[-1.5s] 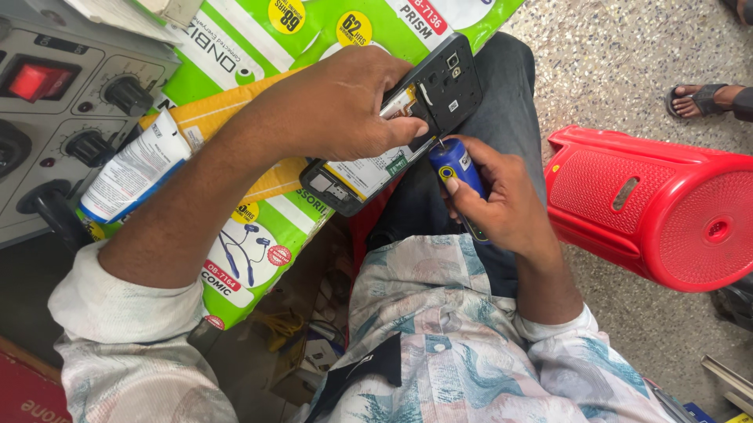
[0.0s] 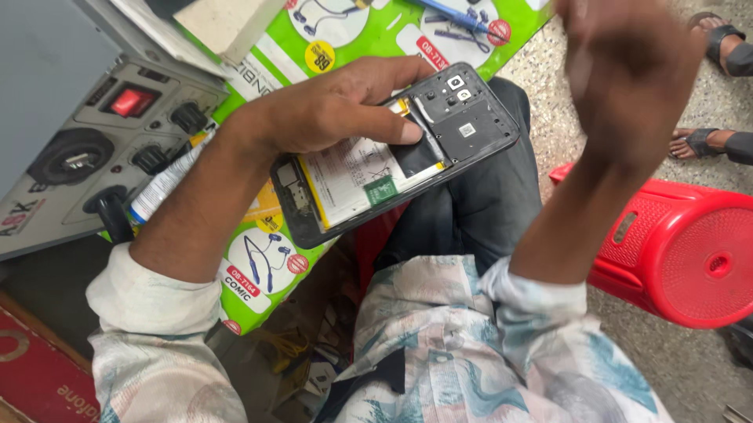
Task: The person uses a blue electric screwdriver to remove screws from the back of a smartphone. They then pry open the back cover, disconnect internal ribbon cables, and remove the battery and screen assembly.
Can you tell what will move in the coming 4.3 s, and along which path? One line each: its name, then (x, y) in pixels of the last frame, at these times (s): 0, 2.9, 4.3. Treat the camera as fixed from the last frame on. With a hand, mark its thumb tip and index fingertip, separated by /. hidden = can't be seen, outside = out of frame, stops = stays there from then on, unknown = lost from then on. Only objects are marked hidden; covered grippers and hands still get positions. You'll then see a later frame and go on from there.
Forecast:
opened smartphone: (394, 153) (348, 64) (402, 113)
left hand: (412, 141)/(454, 104) outside (420, 157)/(439, 58)
right hand: (557, 49)/(574, 14) (409, 124)/(404, 116) (453, 107)/(452, 95)

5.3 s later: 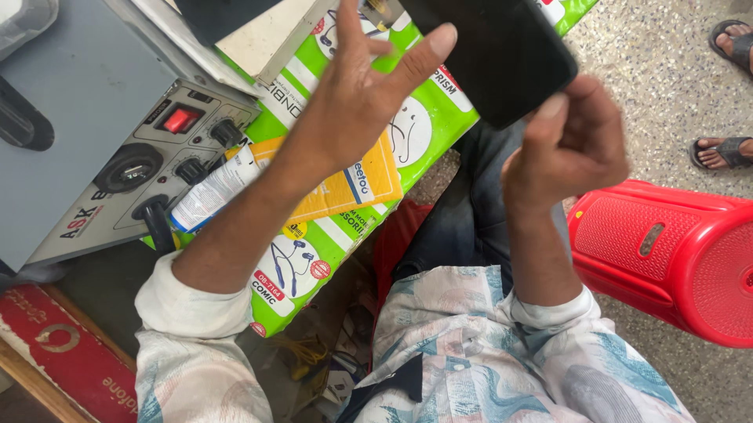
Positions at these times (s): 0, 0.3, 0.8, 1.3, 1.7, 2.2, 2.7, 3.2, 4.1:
opened smartphone: (482, 41) (370, 53) (351, 52) (368, 53) (416, 80) (365, 89) (391, 85) (360, 62) (397, 71)
left hand: (451, 81)/(448, 15) (408, 34)/outside (393, 37)/outside (412, 40)/outside (455, 91)/(367, 13) (310, 12)/(386, 52) (390, 31)/(387, 20) (367, 25)/(318, 5) (436, 50)/(386, 16)
right hand: (554, 95)/(569, 78) (450, 135)/(486, 98) (439, 112)/(429, 96) (430, 124)/(422, 116) (465, 95)/(465, 83) (485, 94)/(462, 91) (479, 109)/(450, 98) (430, 130)/(423, 102) (458, 118)/(443, 94)

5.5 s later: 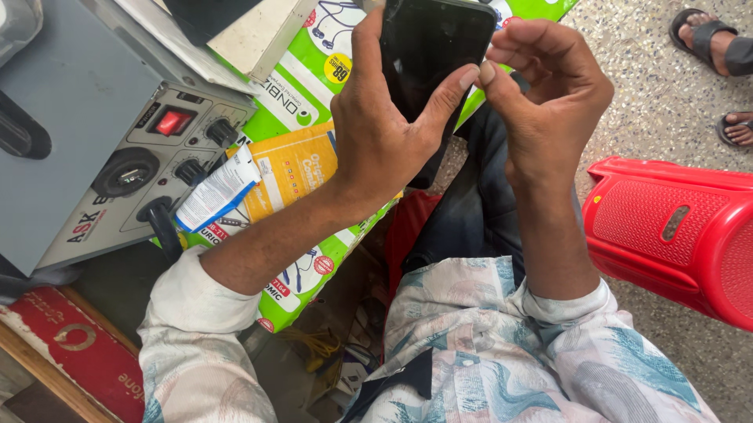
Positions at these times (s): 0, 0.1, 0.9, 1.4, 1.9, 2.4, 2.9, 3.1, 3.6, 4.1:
opened smartphone: (426, 82) (433, 83) (428, 63) (426, 114) (435, 125) (412, 109) (429, 127) (430, 128) (430, 128) (421, 137)
black plastic phone frame: hidden hidden hidden hidden hidden (416, 99) (432, 117) (434, 119) (435, 120) (429, 128)
left hand: (469, 77)/(395, 10) (478, 85)/(406, 16) (454, 113)/outside (411, 156)/(436, 56) (406, 151)/(447, 59) (369, 55)/(480, 66) (398, 59)/(479, 82) (407, 60)/(476, 88) (419, 64)/(483, 84) (435, 65)/(491, 36)
right hand: (483, 71)/(513, 34) (491, 63)/(525, 19) (506, 66)/(500, 47) (477, 99)/(479, 64) (483, 89)/(481, 75) (510, 77)/(526, 37) (450, 118)/(502, 44) (451, 118)/(498, 46) (455, 118)/(499, 61) (453, 124)/(469, 61)

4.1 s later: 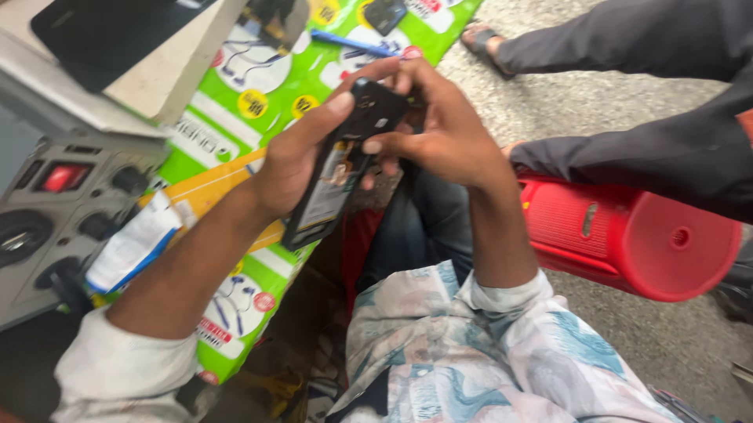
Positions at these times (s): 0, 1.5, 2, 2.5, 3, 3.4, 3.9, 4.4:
opened smartphone: (344, 162) (254, 157) (274, 126) (296, 135) (289, 132) (293, 128) (285, 125) (290, 115)
black plastic phone frame: (349, 153) (260, 149) (283, 120) (315, 129) (340, 122) (323, 120) (314, 118) (403, 118)
left hand: (340, 96)/(392, 64) (270, 61)/(295, 53) (242, 41)/(303, 39) (255, 27)/(323, 24) (242, 18)/(301, 4) (207, 13)/(288, 9) (247, 17)/(287, 3) (186, 17)/(289, 32)
right hand: (373, 146)/(377, 87) (296, 116)/(303, 38) (309, 108)/(293, 25) (321, 104)/(305, 19) (333, 110)/(328, 6) (329, 88)/(315, 17) (322, 97)/(312, 6) (365, 97)/outside

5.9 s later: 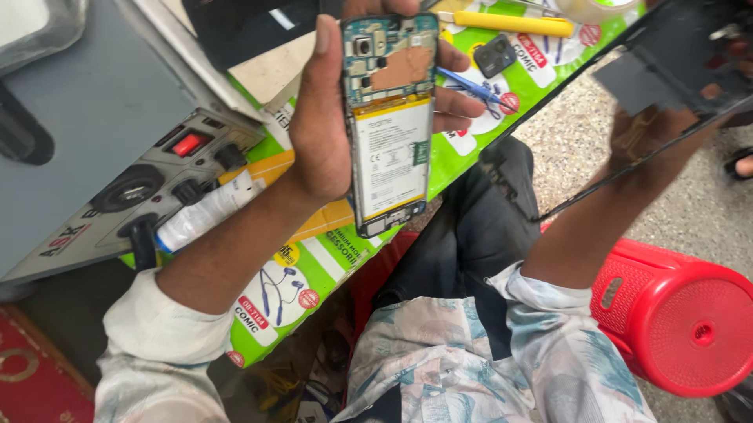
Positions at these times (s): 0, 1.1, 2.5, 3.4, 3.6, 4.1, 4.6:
opened smartphone: (391, 123) (388, 119) (412, 150) (418, 162) (413, 155) (396, 132) (373, 101)
black plastic phone frame: (635, 112) (531, 106) (463, 107) (461, 117) (465, 114) (428, 55) (428, 55)
small phone camera module: hidden hidden hidden hidden hidden (544, 11) (524, 26)
left hand: (310, 28)/(403, 44) (319, 36)/(415, 18) (425, 99)/(466, 89) (446, 120)/(474, 68) (444, 115)/(467, 64) (415, 73)/(442, 30) (338, 28)/(407, 13)
right hand: (671, 99)/(732, 26) (555, 113)/(577, 13) (489, 43)/(500, 36) (481, 38)/(498, 36) (505, 34)/(519, 31) (564, 5)/(549, 3) (547, 16)/(539, 29)

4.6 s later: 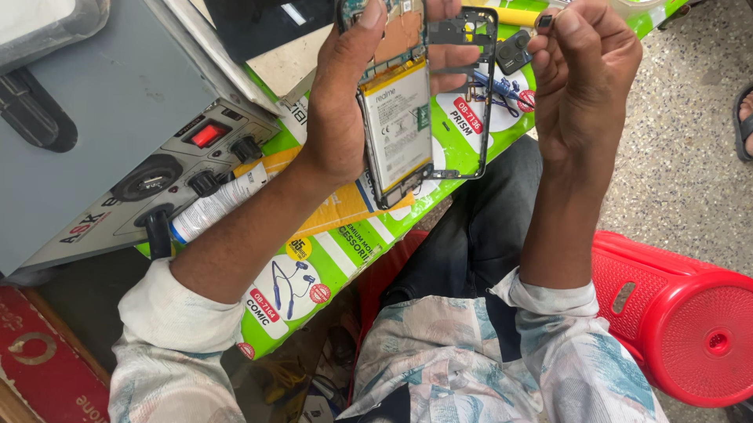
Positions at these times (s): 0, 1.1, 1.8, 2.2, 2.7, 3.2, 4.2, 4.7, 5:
opened smartphone: (392, 94) (426, 135) (438, 158) (437, 161) (441, 168) (441, 183) stops
small phone camera module: (546, 21) (499, 78) (566, 81) (481, 110) (471, 108) hidden hidden hidden hidden
left hand: (360, 19)/(428, 5) (413, 135)/(455, 52) (412, 78)/(481, 77) (436, 96)/(487, 93) (441, 131)/(490, 89) (454, 135)/(504, 126) (433, 104)/(500, 120) (423, 91)/(499, 113) (424, 93)/(495, 107)
right hand: (570, 11)/(562, 24) (513, 78)/(498, 67) (576, 83)/(568, 72) (478, 136)/(501, 108) (470, 115)/(498, 103) (480, 116)/(540, 94) (475, 120)/(528, 89) (494, 124)/(524, 91) (470, 105)/(522, 87)

